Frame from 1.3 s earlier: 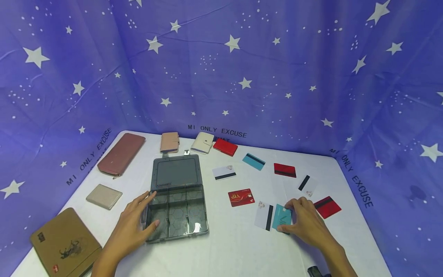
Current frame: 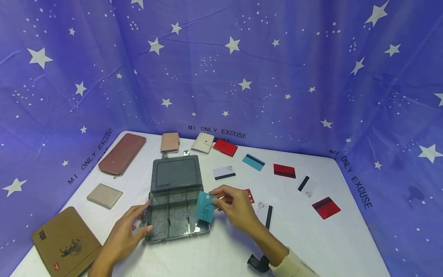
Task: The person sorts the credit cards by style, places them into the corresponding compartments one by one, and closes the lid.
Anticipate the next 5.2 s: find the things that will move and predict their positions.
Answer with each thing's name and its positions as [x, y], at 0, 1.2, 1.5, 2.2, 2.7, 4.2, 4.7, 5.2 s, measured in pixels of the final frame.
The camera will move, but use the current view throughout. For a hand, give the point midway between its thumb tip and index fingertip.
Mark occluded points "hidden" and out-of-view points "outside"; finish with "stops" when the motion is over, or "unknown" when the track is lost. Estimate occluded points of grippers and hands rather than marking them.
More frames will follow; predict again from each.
teal VIP card: [206, 207] [198, 219] stops
red VIP card: [249, 196] [234, 196] [239, 197] [210, 197] [181, 212] [178, 223] stops
right hand: [220, 199] [230, 197] [245, 199] [220, 189] [192, 207] [191, 211] [225, 175] [230, 178]

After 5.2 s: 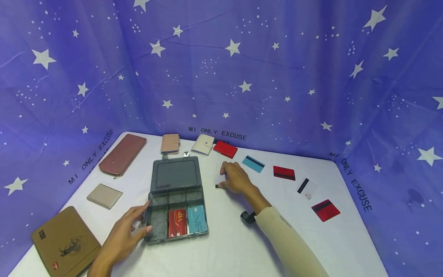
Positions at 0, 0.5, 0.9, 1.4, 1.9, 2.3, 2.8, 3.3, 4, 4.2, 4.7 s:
white card with black stripe: [221, 182] [198, 187] [164, 211] [158, 225] stops
teal card with black stripe: [253, 164] [253, 164] [253, 164] [253, 164] [253, 164] [253, 164] [251, 161] [246, 168] [212, 194] [197, 206] [196, 219]
right hand: [230, 179] [206, 178] [177, 201] [169, 215] [180, 208] [227, 178] [258, 160] [257, 167] [222, 185] [210, 197] [207, 209]

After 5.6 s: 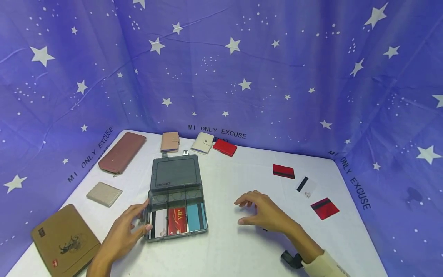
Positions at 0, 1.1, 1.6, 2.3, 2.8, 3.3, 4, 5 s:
white card with black stripe: hidden [235, 217] [200, 207] [157, 221] stops
red card with black stripe: [284, 172] [284, 172] [284, 172] [284, 172] [284, 172] [284, 172] [279, 173] [195, 204]
right hand: [246, 213] [248, 211] [213, 201] [171, 209] [192, 193] [257, 172] [287, 174] [208, 196]

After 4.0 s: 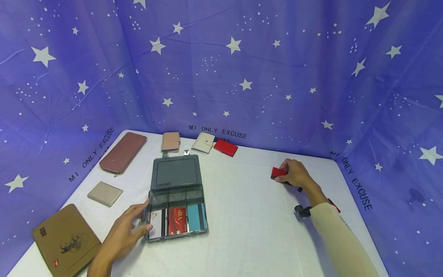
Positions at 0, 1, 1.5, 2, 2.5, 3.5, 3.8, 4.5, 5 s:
red card with black stripe: [280, 174] [195, 205] [176, 220] [177, 220] [180, 220] [176, 221] stops
white card with black stripe: [308, 187] [308, 187] [308, 187] [308, 187] [308, 187] [308, 187] [304, 188] [298, 190] [247, 198]
right hand: [288, 174] [208, 196] [187, 214] [187, 222] [186, 228] [246, 189] [290, 184] [310, 189] [258, 190]

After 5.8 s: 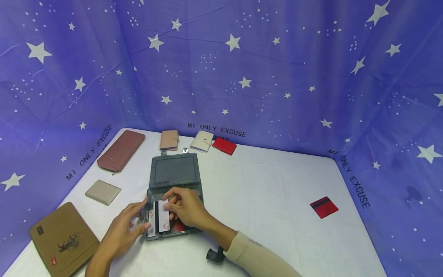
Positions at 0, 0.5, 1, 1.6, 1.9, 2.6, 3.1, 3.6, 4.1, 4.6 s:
teal card with black stripe: [195, 217] [195, 217] [195, 217] [195, 217] [195, 217] [195, 217] [195, 217] [195, 217] [195, 217] [197, 204]
red card with black stripe: [324, 207] [324, 207] [324, 207] [324, 207] [321, 207] [242, 210] [183, 213] [176, 216] [176, 216] [181, 209]
left hand: [159, 211] [159, 211] [159, 211] [159, 211] [159, 211] [159, 211] [158, 211] [159, 211] [158, 211] [159, 200]
right hand: [173, 204] [185, 200] [257, 192] [338, 202] [334, 205] [255, 201] [196, 203] [199, 182] [206, 166] [214, 163]

